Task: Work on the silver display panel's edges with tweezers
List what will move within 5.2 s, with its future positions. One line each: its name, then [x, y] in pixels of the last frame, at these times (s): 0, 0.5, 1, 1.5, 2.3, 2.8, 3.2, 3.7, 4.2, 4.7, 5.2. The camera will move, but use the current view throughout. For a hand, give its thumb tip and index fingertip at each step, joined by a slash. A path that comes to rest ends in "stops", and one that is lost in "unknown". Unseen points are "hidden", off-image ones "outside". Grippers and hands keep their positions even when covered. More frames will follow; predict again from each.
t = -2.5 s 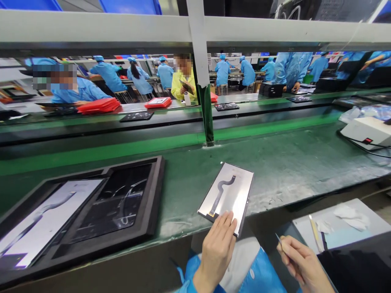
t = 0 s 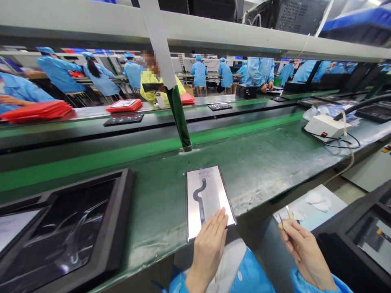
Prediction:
dark metal tweezers: [282, 223] [286, 223] [291, 223] [297, 222] [253, 216] [236, 230] [237, 236] [238, 234] [238, 229] [237, 230] [241, 229]
left hand: [221, 227]/[230, 216] [221, 226]/[230, 216] [221, 225]/[229, 217] [219, 226]/[229, 216] [232, 221]/[234, 225] [229, 213]/[233, 219] [227, 225]/[231, 230] [224, 226]/[230, 231] [222, 219]/[227, 224] [212, 236]/[212, 216] [211, 231]/[213, 216]
right hand: [281, 219]/[281, 231] [286, 221]/[286, 234] [291, 219]/[287, 229] [296, 219]/[292, 229] [253, 212]/[254, 224] [236, 229]/[239, 240] [237, 228]/[236, 239] [238, 227]/[237, 238] [238, 228]/[236, 236] [238, 231]/[236, 238] [243, 225]/[236, 234]

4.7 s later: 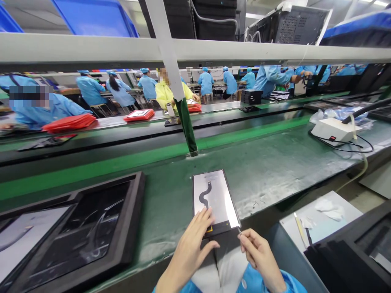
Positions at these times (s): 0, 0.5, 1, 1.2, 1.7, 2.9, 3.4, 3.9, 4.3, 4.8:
dark metal tweezers: [241, 234] [245, 232] [249, 228] [250, 228] [255, 227] [266, 222] [272, 219] [277, 216] [283, 214] [290, 212]
right hand: [241, 234]/[241, 242] [246, 228]/[240, 238] [250, 225]/[244, 235] [252, 224]/[246, 234] [256, 223]/[250, 233] [267, 219]/[261, 227] [272, 216]/[267, 224] [278, 215]/[272, 221] [284, 212]/[277, 218] [290, 211]/[283, 215]

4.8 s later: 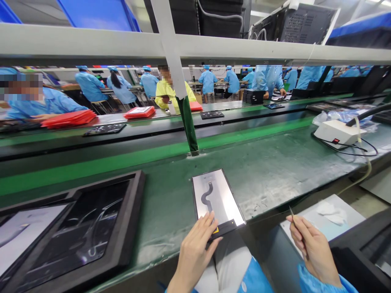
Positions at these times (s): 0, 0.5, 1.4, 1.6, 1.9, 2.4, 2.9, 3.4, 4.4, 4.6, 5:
dark metal tweezers: [293, 216] [301, 215] [250, 210] [241, 227] [235, 235] [235, 237] [237, 236] [235, 236] [247, 235] [250, 233] [257, 230]
left hand: [216, 234]/[218, 221] [216, 234]/[218, 221] [227, 224]/[230, 230] [223, 226]/[226, 233] [229, 220]/[231, 227] [226, 226]/[232, 233] [226, 228]/[231, 236] [211, 242]/[213, 223] [206, 239]/[212, 224] stops
right hand: [293, 215]/[285, 218] [301, 213]/[293, 216] [252, 210]/[246, 219] [242, 223]/[243, 235] [235, 233]/[242, 248] [236, 237]/[233, 248] [236, 235]/[235, 248] [238, 234]/[233, 247] [249, 230]/[244, 243] [252, 229]/[247, 242] [260, 227]/[253, 238]

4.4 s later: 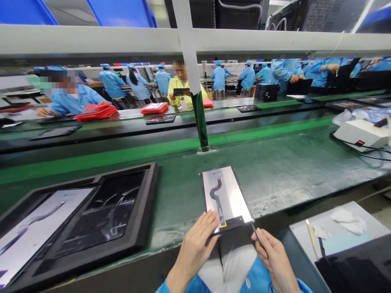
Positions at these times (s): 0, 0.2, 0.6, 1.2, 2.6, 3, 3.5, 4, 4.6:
dark metal tweezers: [255, 232] [258, 231] [266, 229] [276, 227] [294, 220] [288, 218] [255, 212] [233, 232] [232, 232]
left hand: [214, 231]/[220, 218] [215, 232]/[221, 218] [215, 232]/[221, 218] [215, 232]/[221, 218] [215, 232]/[221, 218] [216, 232]/[220, 219] [230, 224]/[232, 228] [226, 219]/[228, 224] [224, 217]/[227, 223]
right hand: [257, 227]/[251, 240] [261, 227]/[255, 239] [269, 226]/[261, 236] [277, 223]/[270, 233] [294, 216]/[285, 221] [288, 213]/[280, 220] [257, 207]/[252, 218] [232, 234]/[235, 245] [232, 235]/[234, 244]

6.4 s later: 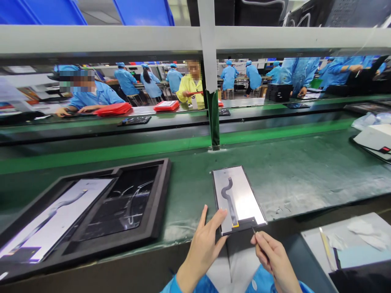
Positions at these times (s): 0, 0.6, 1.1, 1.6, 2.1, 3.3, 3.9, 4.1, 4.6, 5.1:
dark metal tweezers: [255, 235] [266, 232] [275, 228] [285, 225] [296, 222] [288, 215] [278, 222] [280, 222] [280, 237] [275, 239]
left hand: [221, 229]/[226, 210] [220, 229]/[226, 210] [221, 228]/[225, 209] [220, 228]/[224, 209] [220, 229]/[224, 208] [232, 228]/[233, 216] [272, 208]/[270, 213] [267, 194]/[267, 201] [275, 180]/[274, 185] [253, 191]/[257, 187]
right hand: [256, 231]/[252, 245] [266, 229]/[261, 241] [276, 225]/[271, 237] [287, 223]/[280, 233] [297, 220]/[292, 230] [291, 219]/[285, 224] [277, 225]/[272, 227] [281, 225]/[276, 224] [285, 241]/[280, 248] [278, 244]/[275, 251]

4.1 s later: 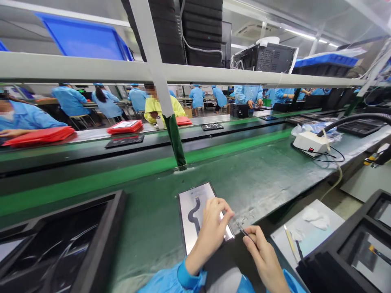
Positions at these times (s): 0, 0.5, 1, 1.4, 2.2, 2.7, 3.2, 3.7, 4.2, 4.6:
silver display panel with ribbon cable: [202, 217] [202, 217] [202, 217] [203, 220] [184, 229] [187, 226] stops
dark metal tweezers: [245, 234] [249, 249] [246, 253] [232, 251] [218, 228] [225, 266] [222, 263] stops
left hand: [229, 209]/[231, 216] [235, 192]/[236, 198] [219, 207]/[222, 202] [190, 263]/[198, 233] [197, 269]/[204, 256] [207, 263]/[208, 253] stops
right hand: [245, 236]/[243, 237] [252, 252]/[251, 262] [248, 258]/[248, 266] [226, 256]/[223, 264] [215, 228]/[222, 233] [225, 271]/[220, 268] [223, 265]/[217, 265] [222, 264]/[217, 272] [222, 264]/[219, 266] [223, 262]/[219, 265]

